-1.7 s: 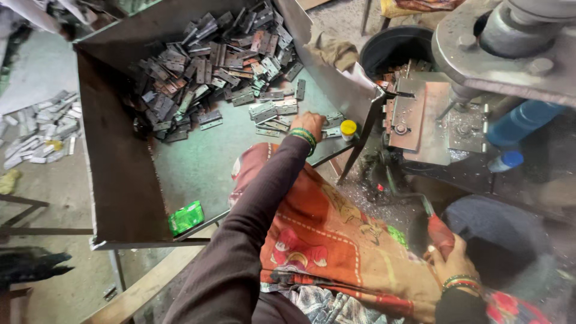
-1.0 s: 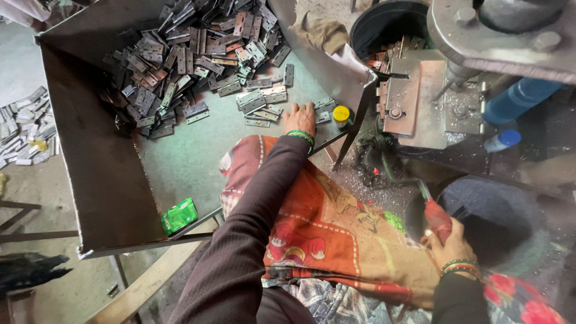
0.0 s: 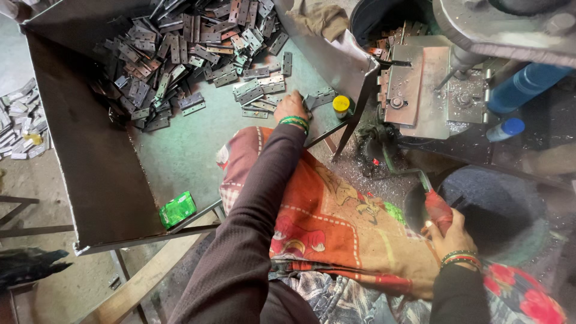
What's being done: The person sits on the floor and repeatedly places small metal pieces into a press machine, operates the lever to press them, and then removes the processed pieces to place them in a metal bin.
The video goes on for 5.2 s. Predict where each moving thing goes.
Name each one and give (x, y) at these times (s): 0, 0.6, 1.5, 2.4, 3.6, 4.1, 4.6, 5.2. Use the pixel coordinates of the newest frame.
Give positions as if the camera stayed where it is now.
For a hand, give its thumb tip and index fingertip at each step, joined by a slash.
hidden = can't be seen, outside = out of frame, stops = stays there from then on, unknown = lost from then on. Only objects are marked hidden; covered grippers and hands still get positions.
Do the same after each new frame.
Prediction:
small stack of metal hinges: (307, 105) (307, 103) (311, 102) (424, 123) (427, 99) (428, 102) (430, 100) (432, 96)
left hand: (301, 107)/(296, 98) (304, 105)/(297, 99) (306, 106)/(301, 99) (424, 138)/(426, 114) (419, 115)/(422, 93) (416, 116)/(422, 93) (417, 113)/(423, 90) (417, 111)/(421, 92)
right hand: (429, 223)/(454, 209) (429, 225)/(454, 210) (427, 224)/(452, 210) (428, 223)/(451, 209) (420, 215)/(442, 194) (427, 224)/(447, 209) (430, 223)/(453, 206) (433, 222)/(456, 204)

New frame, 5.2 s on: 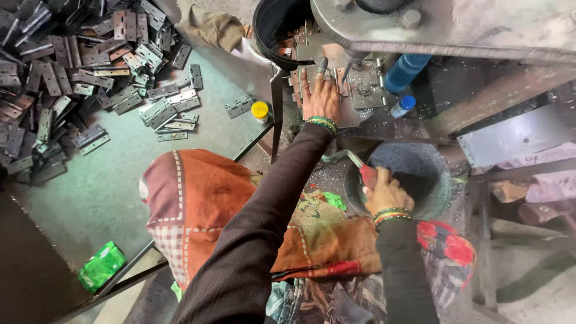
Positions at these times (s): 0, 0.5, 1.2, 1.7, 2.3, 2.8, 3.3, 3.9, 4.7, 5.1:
small stack of metal hinges: (340, 82) (340, 75) (352, 104) (352, 111) (352, 101) (339, 90) (342, 85) (339, 73) (333, 106) hidden
left hand: (331, 98)/(330, 80) (325, 95)/(332, 74) (358, 125)/(339, 95) (357, 115)/(351, 102) (343, 122)/(343, 100) (338, 103)/(334, 101) (333, 95)/(335, 80) (333, 94)/(334, 79) (338, 116)/(331, 89) (239, 119)/(240, 112)

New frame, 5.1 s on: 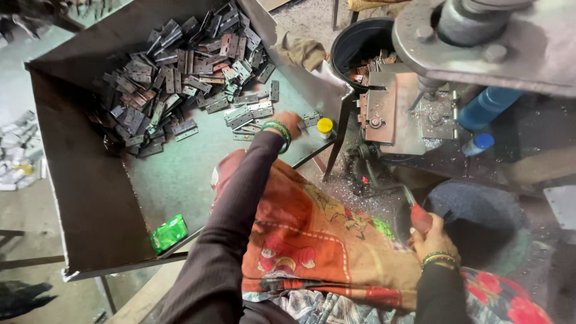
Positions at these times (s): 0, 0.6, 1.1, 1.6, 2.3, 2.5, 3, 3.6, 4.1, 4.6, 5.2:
few grey metal hinges: (311, 119) (311, 119) (311, 119) (311, 126) (309, 135) (337, 142) (397, 139) (400, 117) (400, 108) (396, 107) (414, 136)
left hand: (302, 133)/(305, 126) (300, 125)/(291, 106) (297, 123)/(290, 114) (314, 134)/(307, 113) (304, 140)/(307, 126) (334, 144)/(335, 130) (398, 159)/(401, 132) (401, 130)/(398, 110) (390, 120)/(396, 99) (383, 121)/(397, 96) (408, 157)/(401, 124)

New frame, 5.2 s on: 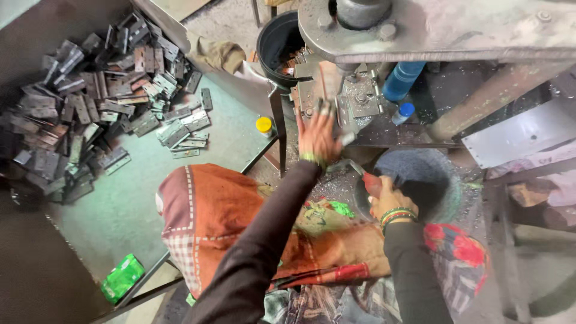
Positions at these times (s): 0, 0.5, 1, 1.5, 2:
few grey metal hinges: (341, 115) (343, 112) (359, 113) (346, 104) (346, 104)
left hand: (343, 136)/(330, 107) (332, 123)/(335, 114) (351, 134)/(351, 117) (328, 120)/(327, 106) (334, 140)/(339, 112)

